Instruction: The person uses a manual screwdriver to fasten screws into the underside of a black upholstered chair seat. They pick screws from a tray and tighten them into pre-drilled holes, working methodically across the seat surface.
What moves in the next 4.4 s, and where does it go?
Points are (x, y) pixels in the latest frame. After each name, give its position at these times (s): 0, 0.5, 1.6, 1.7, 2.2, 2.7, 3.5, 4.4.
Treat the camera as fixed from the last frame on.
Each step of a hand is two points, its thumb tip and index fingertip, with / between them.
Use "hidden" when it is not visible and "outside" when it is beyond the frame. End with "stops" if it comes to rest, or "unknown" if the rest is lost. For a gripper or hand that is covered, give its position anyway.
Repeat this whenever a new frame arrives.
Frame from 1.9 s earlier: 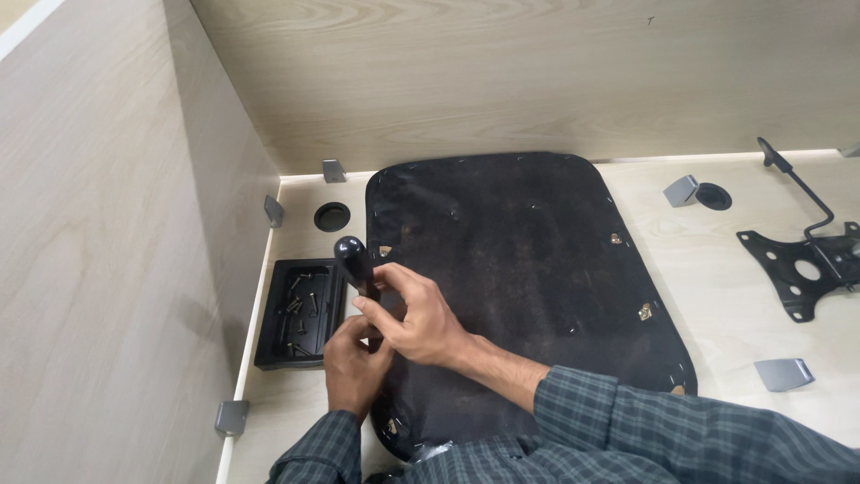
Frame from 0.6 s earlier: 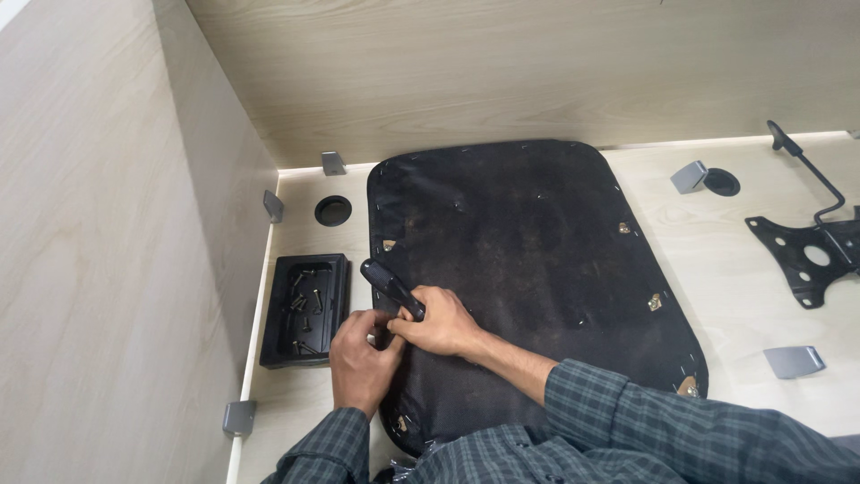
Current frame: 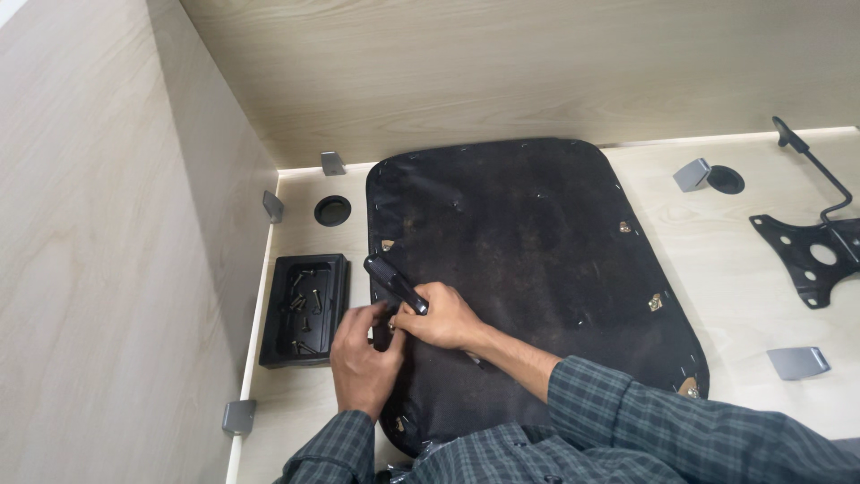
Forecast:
black-handled screwdriver: (413, 300) (412, 299) (415, 299) (415, 299) (414, 296) (419, 266) (394, 275) (367, 287)
left hand: (398, 327)/(385, 306) (405, 323)/(380, 294) (396, 330)/(391, 307) (400, 330)/(384, 311) (397, 323)/(384, 302) (398, 328)/(398, 304) (395, 324)/(386, 316) (396, 329)/(387, 326)
right hand: (397, 319)/(415, 324) (398, 318)/(410, 323) (399, 317)/(415, 323) (400, 316)/(413, 323) (400, 315)/(409, 323) (410, 267)/(407, 294) (376, 285)/(381, 285) (367, 309)/(373, 292)

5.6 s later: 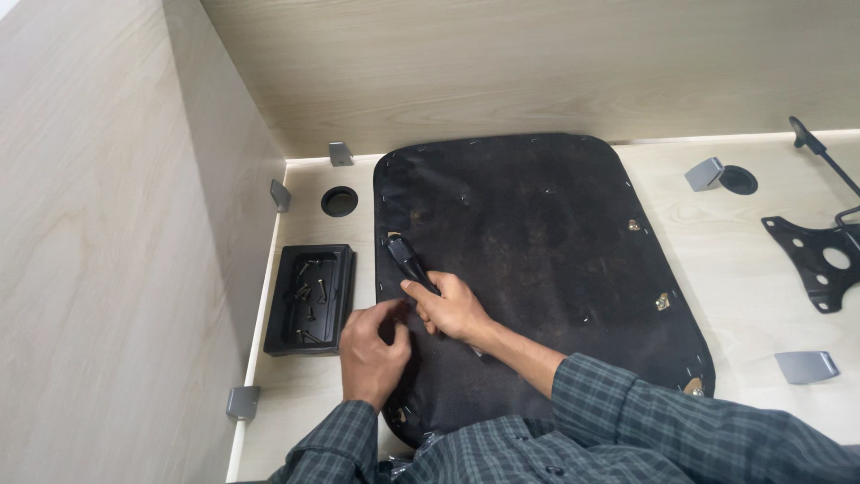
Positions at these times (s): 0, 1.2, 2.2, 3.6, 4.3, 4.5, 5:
black-handled screwdriver: (422, 281) (417, 246) (402, 258) (370, 274) (371, 276) (368, 286) (374, 284)
left hand: (402, 321)/(402, 303) (407, 312)/(388, 325) (403, 316)/(394, 305) (403, 318)/(395, 310) stops
right hand: (407, 283)/(419, 301) (397, 263)/(399, 261) (389, 275)/(395, 261) (370, 293)/(373, 269) (371, 297)/(371, 277) (362, 300)/(371, 283) (362, 302)/(374, 282)

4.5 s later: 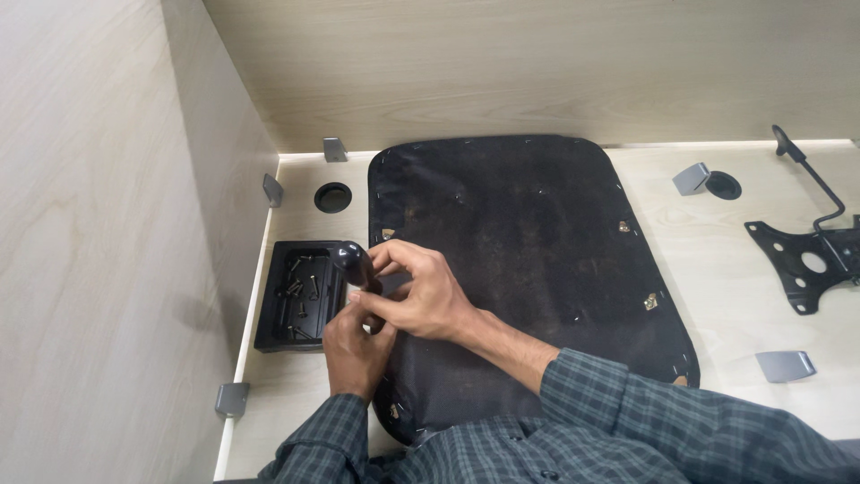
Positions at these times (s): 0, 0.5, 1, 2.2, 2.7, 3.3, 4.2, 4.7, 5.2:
black-handled screwdriver: (363, 281) (370, 279) (372, 269) (366, 269) (380, 268) (412, 239) (426, 274) stops
right hand: (357, 294)/(366, 278) (357, 296)/(369, 277) (366, 290)/(359, 271) (365, 288)/(365, 271) (367, 286)/(377, 266) (406, 254)/(398, 255) (409, 284)/(419, 297) stops

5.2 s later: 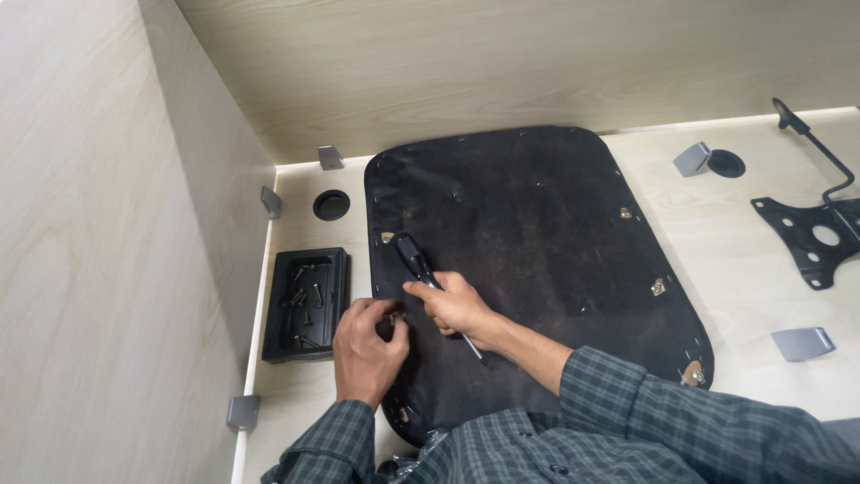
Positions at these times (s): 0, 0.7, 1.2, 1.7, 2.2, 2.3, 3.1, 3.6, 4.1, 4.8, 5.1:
black-handled screwdriver: (426, 276) (409, 250) (382, 282) (384, 285) (406, 255) (407, 268) stops
right hand: (411, 287)/(422, 298) (391, 266)/(391, 254) (369, 299)/(378, 291) (360, 307)/(385, 291) (399, 263)/(402, 271) (402, 278)/(404, 284) (408, 281)/(412, 300) stops

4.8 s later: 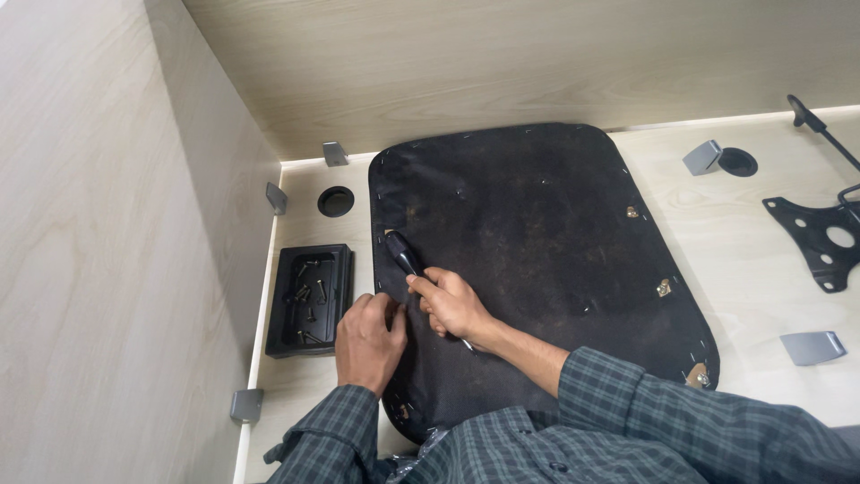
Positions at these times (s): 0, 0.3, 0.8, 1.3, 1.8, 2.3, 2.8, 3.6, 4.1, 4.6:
left hand: (399, 309)/(390, 315) (401, 312)/(390, 300) (400, 315)/(403, 302) (399, 309)/(389, 298) (399, 305)/(389, 296) (401, 314)/(394, 297) (397, 312)/(390, 300) (396, 309)/(392, 303) (397, 310)/(406, 293) (398, 312)/(385, 317)

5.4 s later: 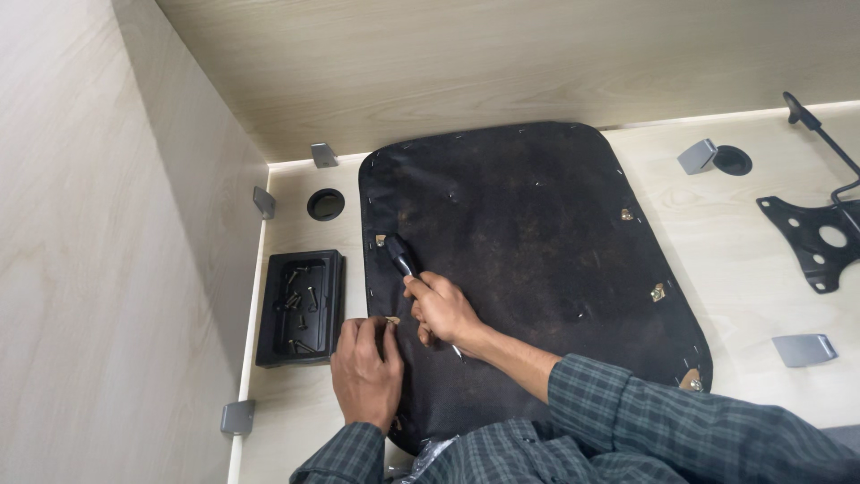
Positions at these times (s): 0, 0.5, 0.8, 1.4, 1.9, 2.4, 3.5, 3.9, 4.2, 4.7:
black-handled screwdriver: (410, 272) (412, 272) (419, 265) (429, 255) (382, 287) (375, 291) (362, 285) stops
right hand: (412, 277)/(409, 299) (413, 276)/(412, 299) (425, 269)/(418, 291) (418, 261)/(417, 254) (373, 304)/(378, 289) (367, 311)/(376, 293) (354, 307)/(366, 285) (360, 299)/(362, 285) (359, 304)/(360, 293) (358, 304)/(358, 286)

